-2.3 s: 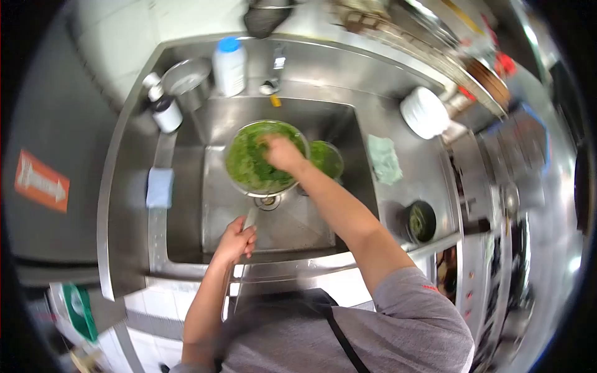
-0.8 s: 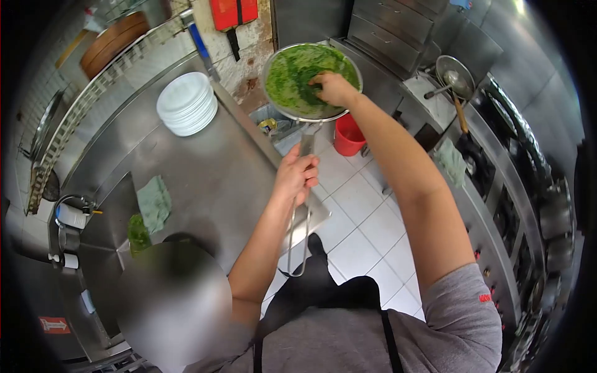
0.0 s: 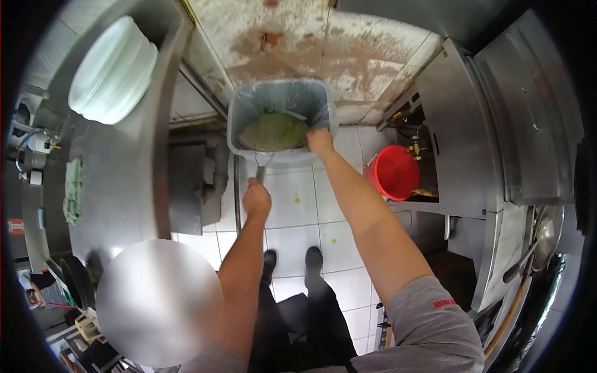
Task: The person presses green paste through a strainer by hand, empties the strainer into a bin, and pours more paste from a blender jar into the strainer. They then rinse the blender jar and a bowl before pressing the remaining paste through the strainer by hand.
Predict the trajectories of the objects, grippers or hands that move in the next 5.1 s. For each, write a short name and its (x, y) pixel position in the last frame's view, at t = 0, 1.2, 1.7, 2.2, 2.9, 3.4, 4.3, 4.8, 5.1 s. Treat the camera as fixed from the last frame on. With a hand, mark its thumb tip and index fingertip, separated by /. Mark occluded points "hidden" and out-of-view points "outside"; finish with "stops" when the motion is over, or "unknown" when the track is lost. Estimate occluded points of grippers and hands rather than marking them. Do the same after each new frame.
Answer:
long-handled metal mesh strainer: (274, 134) (270, 104) hidden hidden (41, 223) (41, 213) (68, 191) (86, 189) (90, 191)
left hand: (258, 188)/(253, 184) (264, 293)/(273, 281) unknown
right hand: (310, 137)/(309, 136) (264, 70)/(256, 75) unknown

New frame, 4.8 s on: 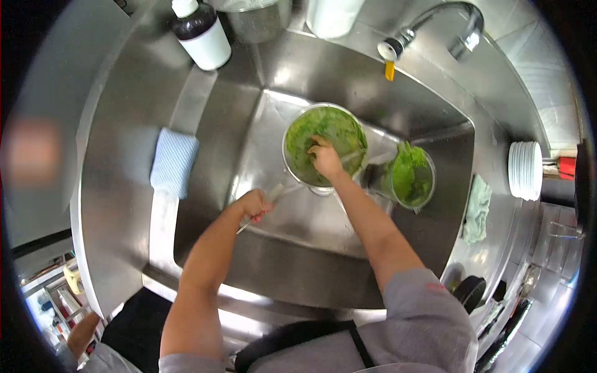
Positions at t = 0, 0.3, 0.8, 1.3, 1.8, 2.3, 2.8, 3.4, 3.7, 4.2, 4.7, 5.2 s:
clear blender jar: (405, 177) (405, 177) (405, 177) (405, 177) (404, 178) (392, 225) (376, 225) (367, 218) (358, 227) (329, 221) (327, 215) (332, 205)
left hand: (275, 208)/(264, 211) (266, 205)/(258, 206) (265, 187)/(256, 181) (407, 227)/(397, 220) (423, 215)/(410, 208) (370, 241)/(362, 237) (347, 251)/(345, 248) (355, 238)/(344, 248) (332, 247)/(319, 259) (317, 213)/(303, 232) (321, 194)/(311, 208) (329, 179)/(322, 190)
right hand: (318, 150)/(313, 141) (328, 143)/(324, 135) (324, 161)/(323, 155) (427, 236)/(428, 232) (450, 253)/(451, 248) (441, 258)/(440, 254) (424, 247)/(422, 243) (410, 230)/(408, 229) (405, 226)/(405, 223) (399, 230)/(397, 227) stops

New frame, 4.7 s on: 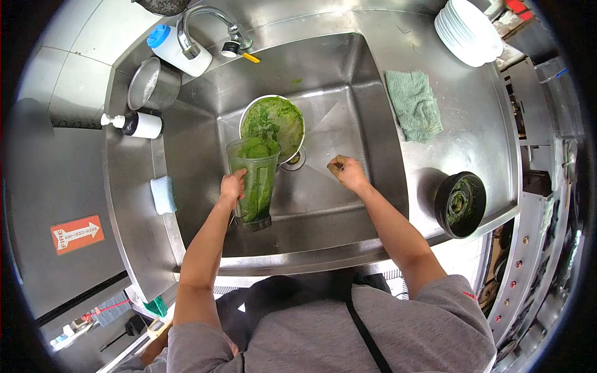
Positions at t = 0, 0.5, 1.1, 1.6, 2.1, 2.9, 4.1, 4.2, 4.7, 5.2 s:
long-handled metal mesh strainer: (272, 126) (272, 126) (272, 126) (272, 126) (272, 126) (272, 126) (272, 126) (272, 126) (272, 126) (269, 138)
clear blender jar: (254, 181) (254, 173) (253, 169) (256, 171) (255, 170) (276, 161) (315, 177) (315, 177) (322, 171) (308, 167)
left hand: (244, 170)/(239, 181) (245, 156)/(241, 167) (243, 150)/(242, 159) (247, 154)/(244, 163) (241, 162)/(239, 174) (300, 171)/(308, 178) (361, 213)/(361, 213) (346, 216)/(348, 215) (246, 175)/(243, 176) (244, 180)/(247, 191)
right hand: (331, 167)/(331, 165) (330, 167)/(331, 165) (331, 166)/(331, 165) (330, 167)/(332, 164) (328, 167)/(331, 164) (331, 146)/(331, 150) (310, 164)/(306, 162) (311, 165)/(304, 160) (344, 176)/(358, 167) (334, 174)/(341, 175)

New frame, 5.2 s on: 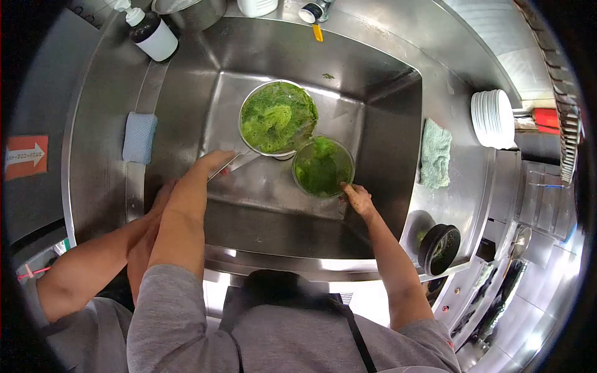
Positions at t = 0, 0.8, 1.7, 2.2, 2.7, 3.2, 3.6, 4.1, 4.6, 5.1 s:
clear blender jar: (323, 169) (317, 151) (298, 145) (303, 146) (303, 150) (305, 149) (303, 150) (300, 151) (300, 148) (299, 146)
right hand: (345, 186)/(344, 187) (329, 149)/(345, 153) (309, 135)/(330, 136) (316, 137)/(335, 136) (316, 138)/(334, 137) (321, 135)/(338, 136) (317, 135)/(335, 137) (314, 136)/(333, 137) (314, 131)/(332, 132) (312, 128)/(329, 126)

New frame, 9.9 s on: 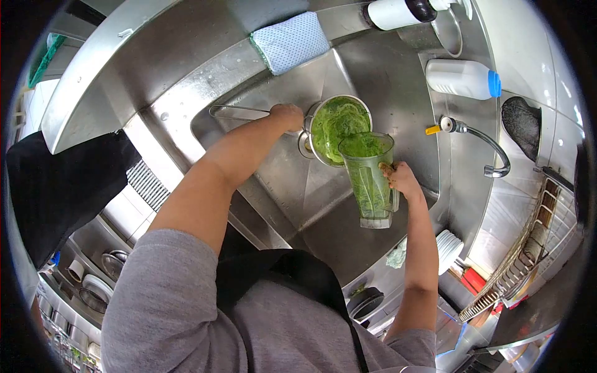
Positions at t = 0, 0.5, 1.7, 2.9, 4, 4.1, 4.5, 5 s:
long-handled metal mesh strainer: (340, 131) (340, 130) (339, 130) (338, 130) (342, 130) (342, 131) (346, 132) (352, 137)
clear blender jar: (370, 178) (373, 177) (377, 175) (382, 168) (374, 174) (373, 176) (368, 187) (372, 198)
right hand: (382, 170)/(385, 173) (383, 170)/(391, 173) (384, 157)/(394, 167) (379, 145)/(389, 152) (388, 178)/(391, 187) (387, 184)/(388, 192) (373, 209)/(373, 214) (363, 214)/(360, 214)

